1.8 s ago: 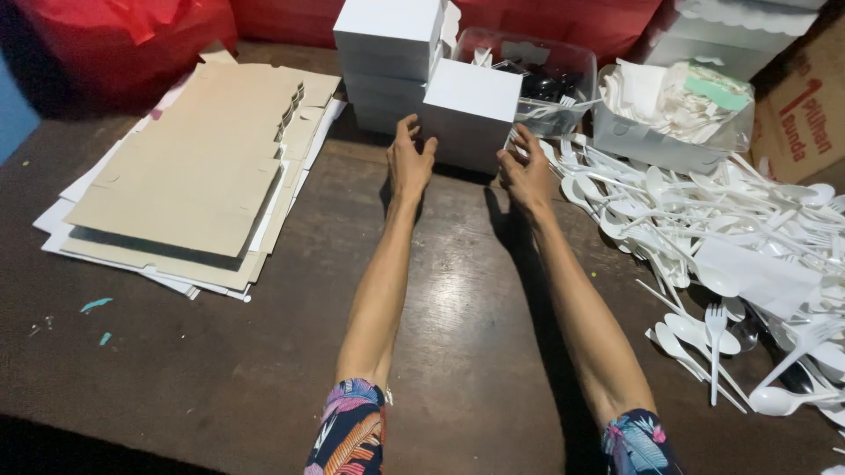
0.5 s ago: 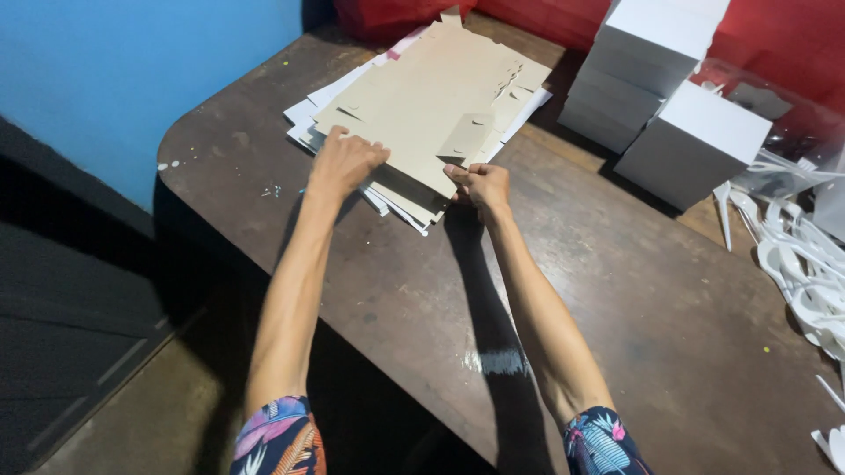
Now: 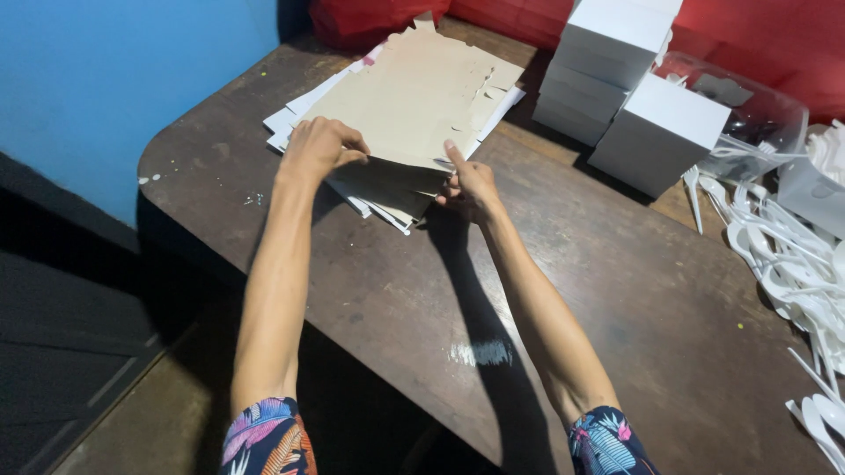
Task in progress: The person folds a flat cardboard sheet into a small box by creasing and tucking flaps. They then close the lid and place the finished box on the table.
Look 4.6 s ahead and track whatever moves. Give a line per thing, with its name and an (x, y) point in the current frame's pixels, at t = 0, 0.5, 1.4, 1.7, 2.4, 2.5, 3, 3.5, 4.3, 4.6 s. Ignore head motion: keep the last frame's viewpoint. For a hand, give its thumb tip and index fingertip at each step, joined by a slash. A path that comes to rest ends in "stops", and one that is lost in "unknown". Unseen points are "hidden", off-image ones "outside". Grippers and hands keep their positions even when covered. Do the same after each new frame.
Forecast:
beige and white cardboard box blank with scalloped edges: (403, 102) (402, 110) (399, 109) (395, 101) (400, 86) (394, 81) (383, 39) (385, 80) (620, 272) (649, 274)
left hand: (362, 156)/(364, 154) (370, 192)/(371, 172) (361, 164)/(374, 157) (357, 159)/(372, 152) (330, 126)/(364, 111) (322, 120)/(361, 99) (303, 50)/(324, 30) (350, 79)/(361, 52) (564, 357)/(588, 350) (600, 394)/(615, 359)
right hand: (445, 145)/(451, 169) (448, 163)/(455, 168) (454, 165)/(455, 164) (435, 183)/(445, 163) (440, 186)/(450, 176) (442, 184)/(449, 174) (452, 155)/(462, 169) (501, 120)/(474, 137) (655, 267)/(668, 258) (677, 279)/(717, 262)

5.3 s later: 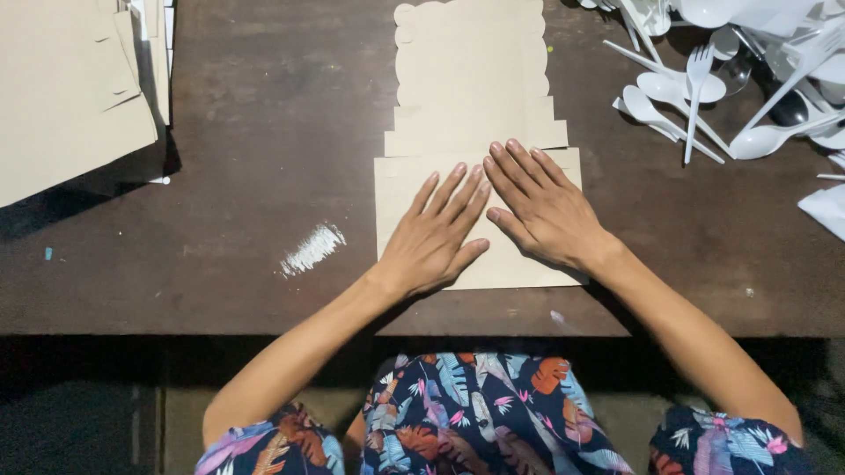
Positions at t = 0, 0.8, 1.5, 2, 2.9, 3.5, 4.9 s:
beige and white cardboard box blank with scalloped edges: (475, 148) (480, 150) (484, 140) (486, 136) (483, 137) (486, 144) (498, 180)
left hand: (492, 244)/(491, 184) (433, 266)/(424, 192) (425, 207)/(412, 189) (498, 234)/(462, 178) (419, 242)/(413, 151) (496, 240)/(477, 110) (391, 180)/(375, 147)
right hand: (487, 214)/(484, 162) (507, 273)/(496, 212) (551, 201)/(557, 185) (493, 222)/(510, 193) (453, 249)/(431, 143) (495, 246)/(475, 123) (627, 173)/(656, 107)

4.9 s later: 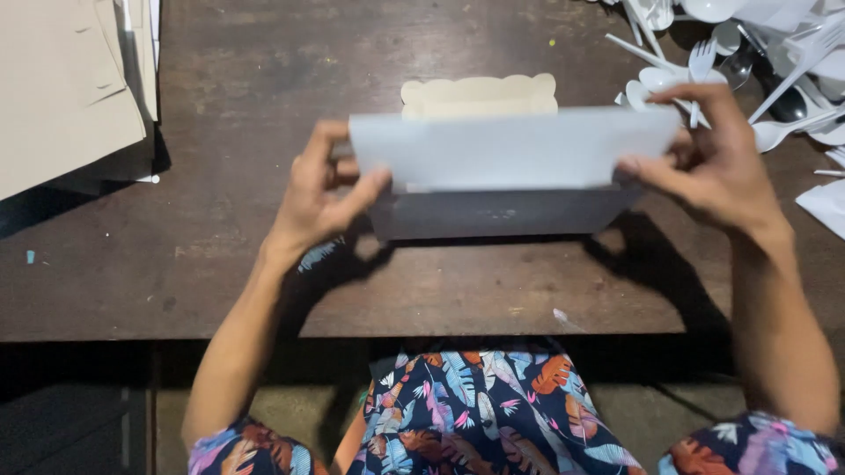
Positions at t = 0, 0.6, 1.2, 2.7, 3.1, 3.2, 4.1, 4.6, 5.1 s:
beige and white cardboard box blank with scalloped edges: (495, 178) (487, 164) (481, 167) (487, 167) (485, 169) (485, 167) (488, 162) (466, 227) (473, 198)
left hand: (385, 178)/(368, 144) (482, 199)/(482, 138) (453, 245)/(455, 142) (541, 250)/(539, 137) (416, 243)/(390, 132) (399, 242)/(365, 126) (417, 184)/(383, 38) (441, 155)/(439, 85) (457, 58)/(459, 55)
right hand: (626, 170)/(655, 102) (476, 198)/(471, 140) (482, 245)/(469, 139) (537, 247)/(535, 139) (538, 245)/(533, 141) (538, 245)/(533, 139) (568, 111)/(560, 69) (575, 360)/(542, 340) (554, 322)/(525, 297)

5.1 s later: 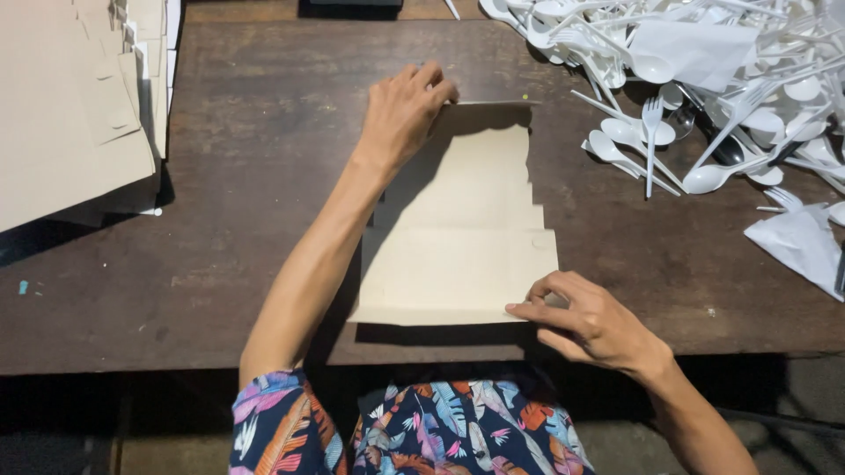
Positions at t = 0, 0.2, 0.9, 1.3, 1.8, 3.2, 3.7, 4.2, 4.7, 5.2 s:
beige and white cardboard box blank with scalloped edges: (459, 218) (459, 214) (478, 220) (474, 238) (470, 238) (467, 233) (469, 237) (465, 226) (460, 211) (468, 201)
left hand: (443, 97)/(446, 95) (425, 101)/(449, 95) (446, 249)/(467, 246) (461, 356)/(468, 275) (470, 225)/(451, 173) (443, 254)/(410, 168) (459, 331)/(458, 206) (459, 298)/(484, 224) (491, 200)/(496, 110) (462, 176)/(473, 165)
right hand: (537, 331)/(510, 308) (530, 334)/(509, 308) (523, 314)/(528, 281) (473, 235)/(478, 183) (451, 227)/(445, 174) (441, 234)/(441, 174) (526, 230)/(538, 172) (533, 214)/(545, 161) (534, 221)/(550, 160) (530, 238)/(549, 156)

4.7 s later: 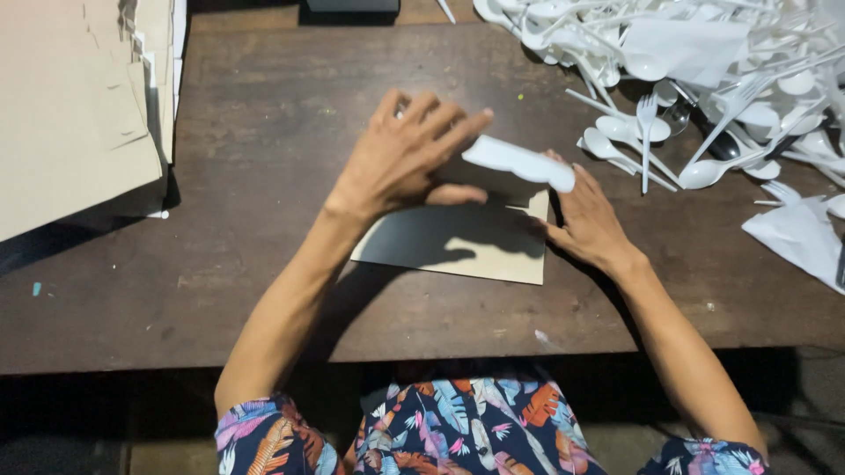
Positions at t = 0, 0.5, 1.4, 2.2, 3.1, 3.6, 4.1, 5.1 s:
beige and white cardboard box blank with scalloped edges: (456, 211) (464, 202) (462, 213) (463, 214) (465, 214) (459, 220) (462, 237) (463, 223)
left hand: (484, 199)/(487, 111) (456, 177)/(467, 166) (468, 174)/(459, 126) (453, 207)/(421, 137) (538, 211)/(511, 138) (431, 237)/(424, 147) (431, 170)/(412, 156) (447, 152)/(413, 106)
right hand: (531, 220)/(545, 159) (527, 238)/(544, 155) (460, 169)/(462, 134) (524, 165)/(546, 134) (498, 174)/(510, 133) (487, 198)/(499, 144) (501, 180)/(501, 155) (480, 126)/(473, 103)

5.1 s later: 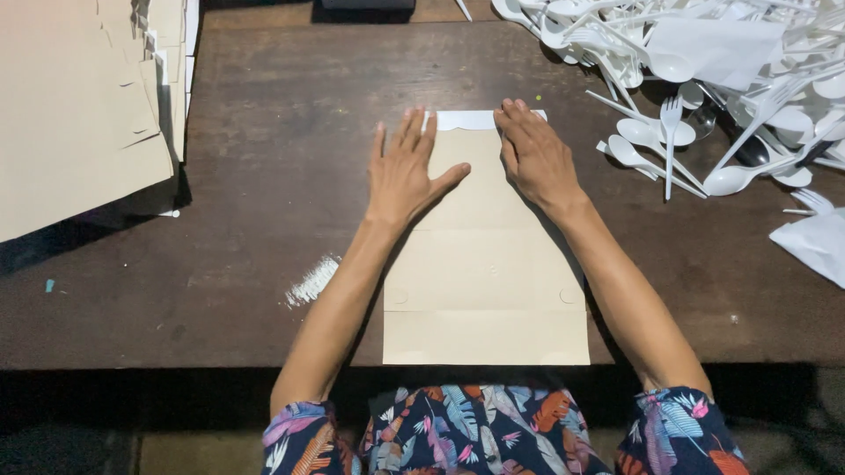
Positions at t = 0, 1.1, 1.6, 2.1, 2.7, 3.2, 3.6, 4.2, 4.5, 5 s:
left hand: (471, 166)/(435, 117) (512, 159)/(507, 110) (440, 169)/(396, 117) (433, 171)/(400, 125) (429, 151)/(404, 105) (384, 147)/(366, 98) (413, 146)/(418, 110) (431, 152)/(421, 111) (429, 151)/(422, 109) (422, 119)/(398, 100)
right hand: (504, 137)/(497, 113) (512, 150)/(524, 115) (506, 149)/(522, 115) (481, 115)/(487, 104) (435, 133)/(449, 108) (440, 138)/(449, 111) (435, 133)/(449, 108) (430, 139)/(426, 114) stops

